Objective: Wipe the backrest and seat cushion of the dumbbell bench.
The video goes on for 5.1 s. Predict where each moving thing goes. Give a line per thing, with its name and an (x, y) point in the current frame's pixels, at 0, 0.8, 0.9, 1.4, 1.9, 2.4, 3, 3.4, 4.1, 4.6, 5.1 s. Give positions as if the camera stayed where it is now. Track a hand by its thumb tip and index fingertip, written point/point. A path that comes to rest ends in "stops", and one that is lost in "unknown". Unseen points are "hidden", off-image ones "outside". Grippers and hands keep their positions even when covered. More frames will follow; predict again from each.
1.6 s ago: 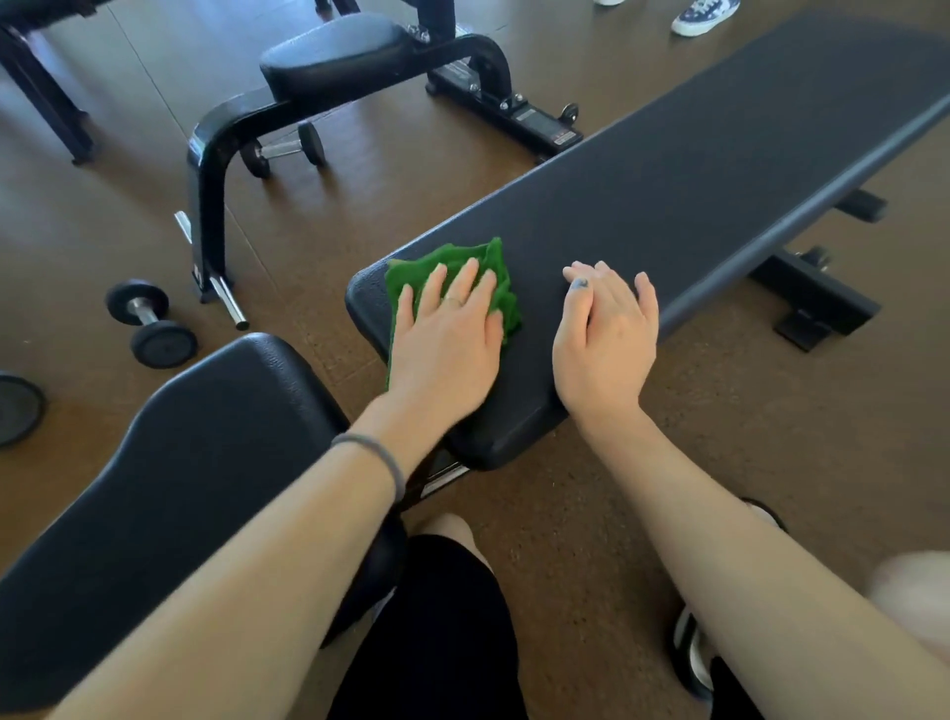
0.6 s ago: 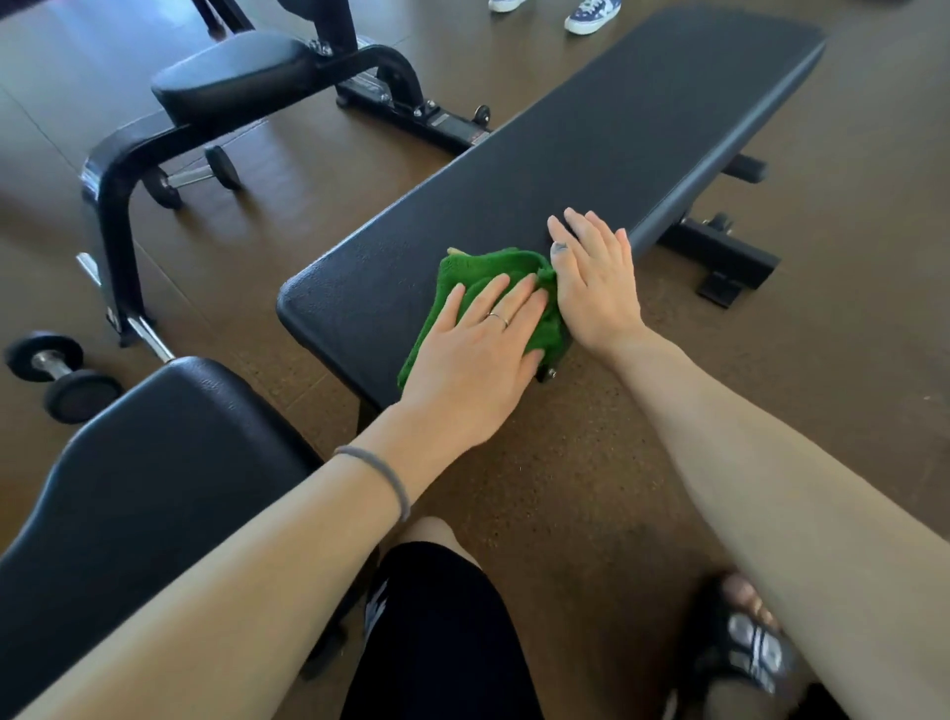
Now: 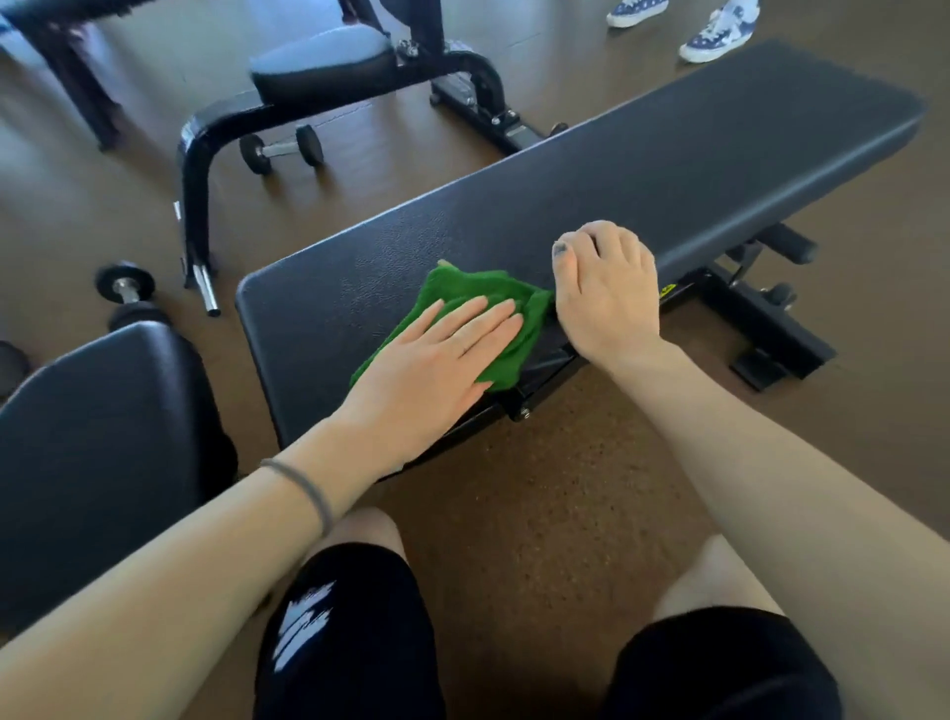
green cleaning cloth: (457, 333) (475, 261) (488, 208) (474, 196) (479, 193) (495, 200) (547, 211) (586, 211) (621, 184) (619, 174) (601, 131)
left hand: (480, 372)/(504, 309) (498, 284)/(510, 243) (514, 225)/(522, 192) (491, 208)/(507, 183) (502, 208)/(517, 184) (516, 217)/(536, 192) (578, 231)/(598, 196) (619, 223)/(640, 200) (660, 203)/(656, 173) (658, 178)/(651, 147) (637, 141)/(636, 120)
right hand: (570, 245)/(568, 255) (567, 216)/(557, 238) (572, 214)/(558, 238) (579, 213)/(560, 229) (575, 218)/(558, 230) (588, 216)/(562, 231) (656, 207)/(643, 203) (713, 177)/(685, 196) (697, 139)/(681, 165) (705, 132)/(685, 150) (715, 131)/(693, 156)

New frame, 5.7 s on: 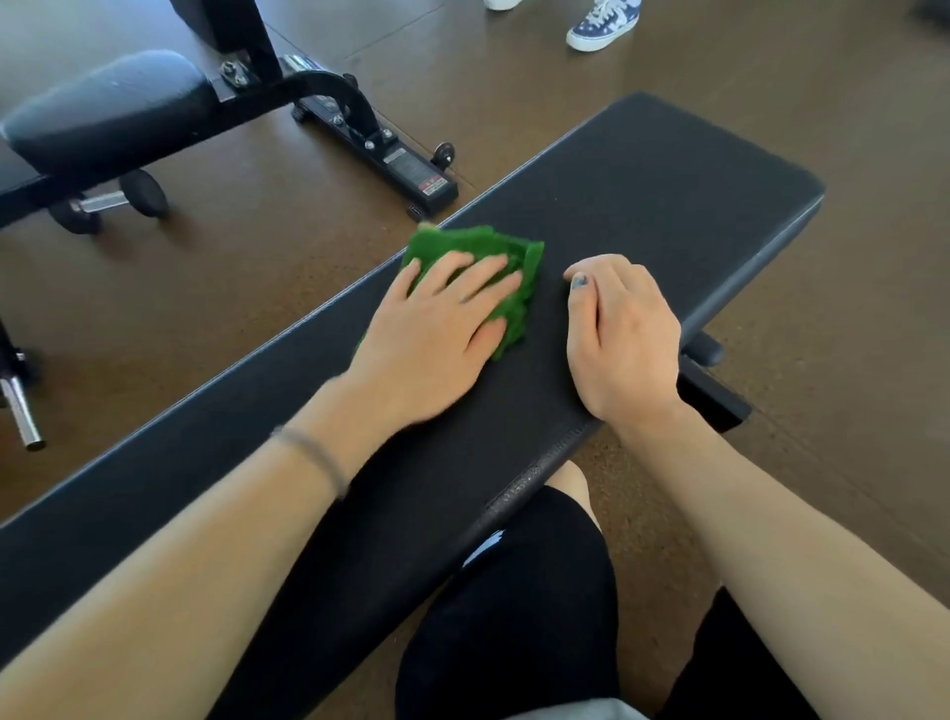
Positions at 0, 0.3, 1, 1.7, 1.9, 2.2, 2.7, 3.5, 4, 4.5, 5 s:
green cleaning cloth: (463, 290) (505, 247) (497, 357) (534, 382) (584, 331) (500, 419) (555, 385) (657, 279) (579, 259) (411, 276) (501, 242)
left hand: (489, 327)/(505, 286) (538, 266)/(556, 232) (531, 410)/(560, 355) (571, 433)/(598, 369) (619, 373)/(628, 316) (547, 463)/(573, 387) (585, 426)/(604, 350) (703, 315)/(684, 256) (627, 282)/(603, 233) (470, 270)/(442, 235) (566, 261)/(548, 219)
right hand: (596, 276)/(574, 288) (594, 272)/(575, 285) (648, 265)/(647, 242) (697, 246)/(683, 240) (698, 250)/(682, 239) (700, 255)/(685, 239) (713, 203)/(701, 201) (738, 191)/(713, 201) (709, 194)/(705, 197) (629, 212)/(619, 238) (645, 209)/(629, 239)

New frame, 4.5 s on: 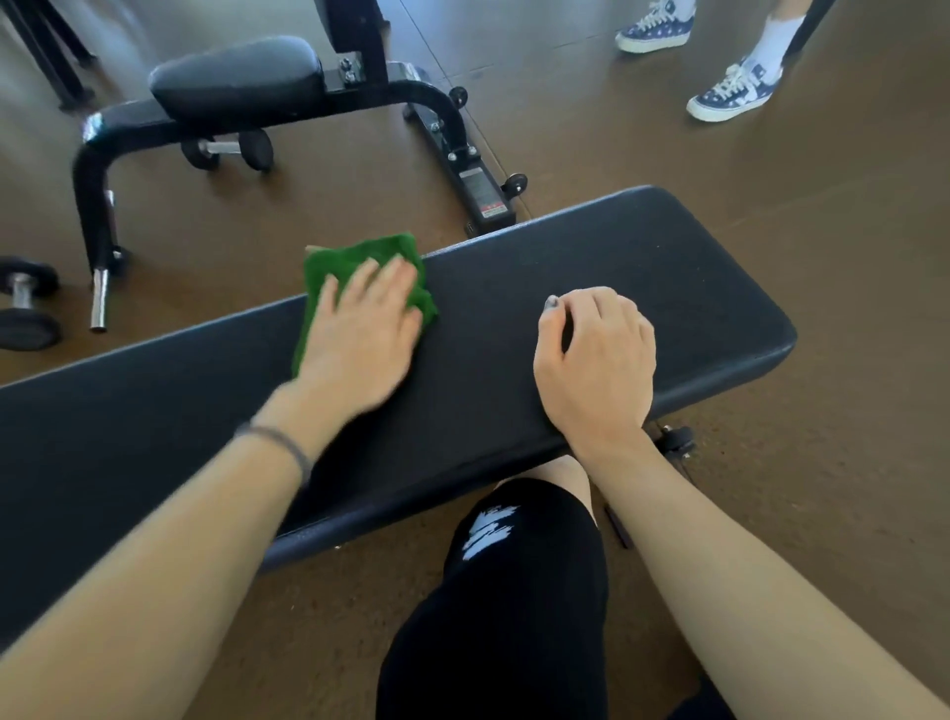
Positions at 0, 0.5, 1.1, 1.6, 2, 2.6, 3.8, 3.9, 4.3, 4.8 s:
green cleaning cloth: (362, 297) (448, 292) (490, 363) (627, 296) (629, 357) (724, 324) (655, 372) (660, 367) (568, 393) (497, 320)
left hand: (414, 308)/(409, 269) (497, 328)/(505, 284) (477, 391)/(480, 332) (399, 400)/(382, 353) (425, 392)/(410, 345) (477, 378)/(463, 346) (477, 380)/(463, 346) (476, 381)/(463, 345) (473, 380)/(463, 346) (461, 375)/(438, 343)
right hand: (561, 303)/(557, 322) (575, 305)/(565, 326) (533, 319)/(539, 291) (566, 298)/(577, 254) (577, 366)/(584, 309) (698, 321)/(714, 280) (613, 381)/(655, 341) (629, 360)/(654, 317) (533, 407)/(531, 352) (462, 342)/(436, 300)

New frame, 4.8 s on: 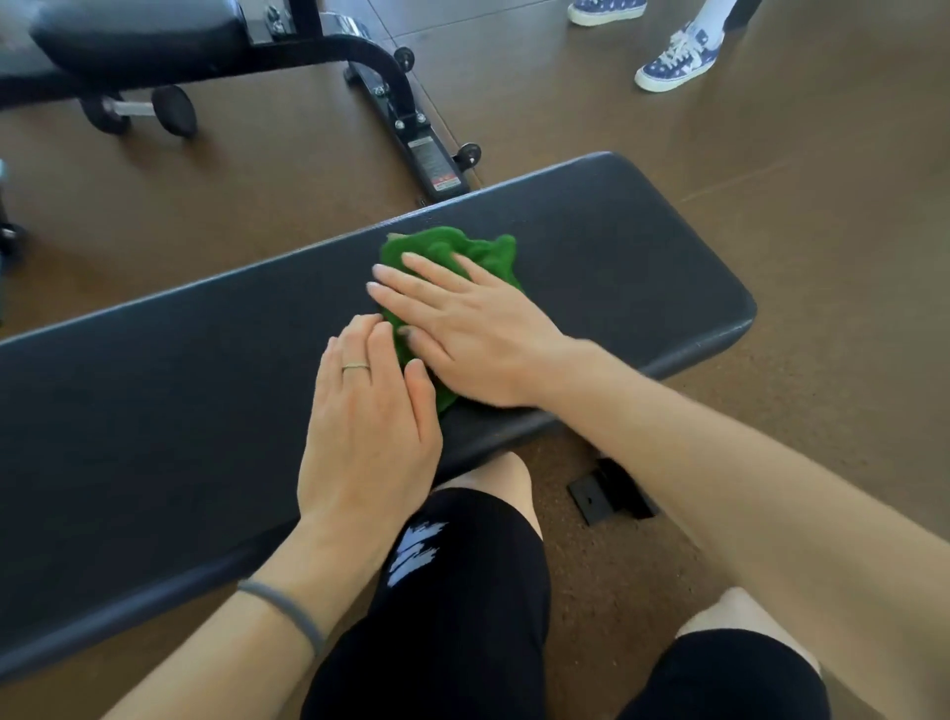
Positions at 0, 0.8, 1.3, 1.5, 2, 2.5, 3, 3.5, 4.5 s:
green cleaning cloth: (445, 300) (592, 279) (544, 254) (685, 275) (634, 337) (501, 354) (330, 432) (371, 405) (606, 201)
left hand: (406, 363)/(380, 327) (416, 373)/(390, 331) (414, 369)/(389, 325) (412, 369)/(393, 331) (403, 372)/(387, 338) (330, 370)/(323, 331) (134, 441)/(156, 389) (212, 430)/(226, 379) (347, 366)/(326, 341)
right hand: (406, 326)/(376, 278) (551, 271)/(554, 223) (544, 247)/(528, 199) (671, 289)/(663, 238) (605, 366)/(586, 301) (459, 379)/(446, 313) (265, 501)/(252, 420) (308, 434)/(294, 364) (607, 199)/(612, 168)

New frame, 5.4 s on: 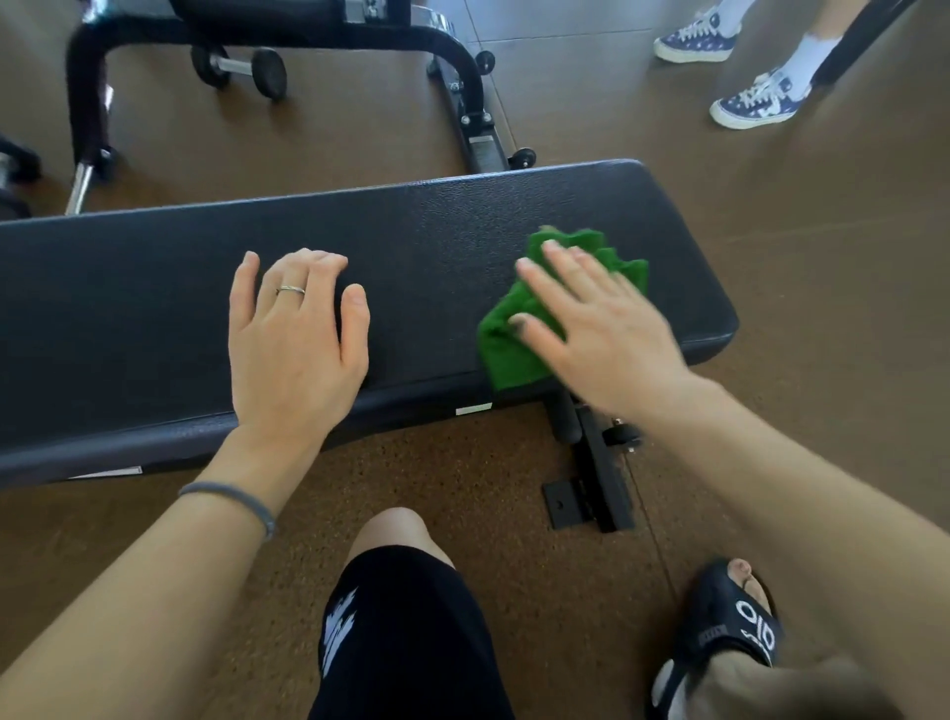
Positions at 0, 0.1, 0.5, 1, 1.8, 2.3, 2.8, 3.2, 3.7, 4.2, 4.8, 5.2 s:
green cleaning cloth: (558, 304) (597, 282) (608, 261) (643, 208) outside outside outside outside outside outside outside outside
left hand: (342, 283)/(334, 265) (401, 286)/(390, 265) (532, 256)/(515, 269) (558, 260)/(519, 271) outside outside outside outside outside outside outside outside
right hand: (516, 321)/(524, 262) (556, 280)/(565, 229) (570, 255)/(573, 208) (642, 195)/(663, 170) outside outside outside outside outside outside outside outside

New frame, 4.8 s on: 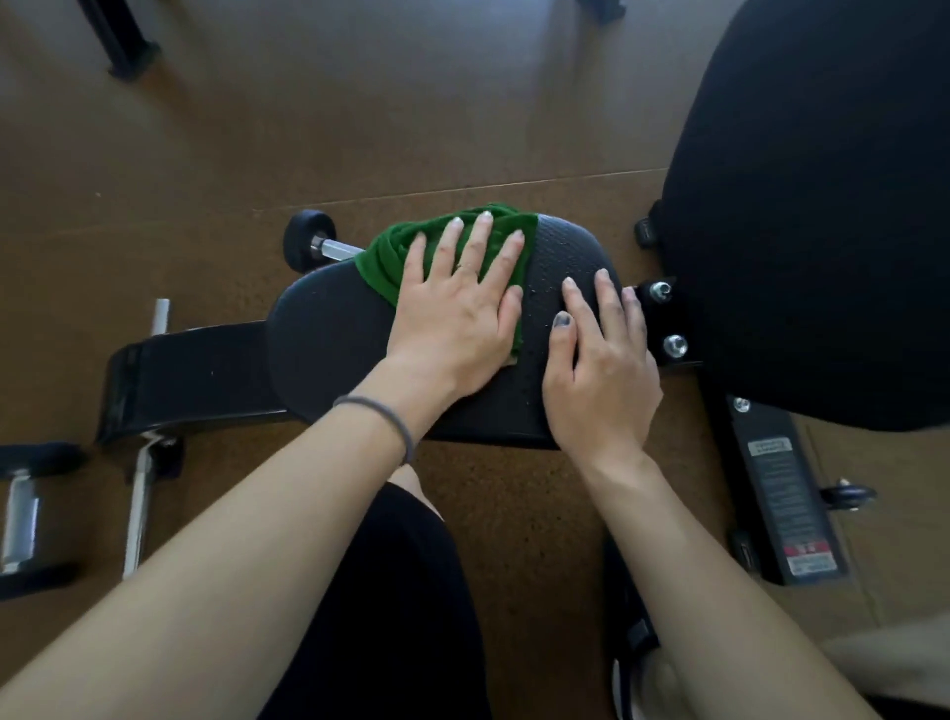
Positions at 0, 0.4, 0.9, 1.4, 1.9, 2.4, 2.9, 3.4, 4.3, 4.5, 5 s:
green cleaning cloth: (450, 273) (501, 267) (536, 267) (484, 284) (408, 311) (323, 323) (294, 329) (458, 356) (562, 330) (583, 294) (570, 372)
left hand: (515, 286)/(511, 234) (552, 285)/(563, 237) (578, 308)/(597, 263) (522, 317)/(539, 265) (444, 355)/(460, 298) (363, 352)/(364, 296) (315, 338)/(288, 297) (509, 389)/(519, 336) (615, 359)/(630, 322) (646, 326)/(631, 308) (576, 449)/(617, 397)
right hand: (571, 318)/(576, 283) (591, 318)/(591, 285) (605, 318)/(630, 284) (603, 316)/(623, 287) (596, 317)/(611, 291) (597, 315)/(612, 289) (594, 315)/(609, 290) (604, 315)/(607, 285) (656, 362)/(638, 325) (665, 383)/(641, 341) (658, 388)/(631, 351)

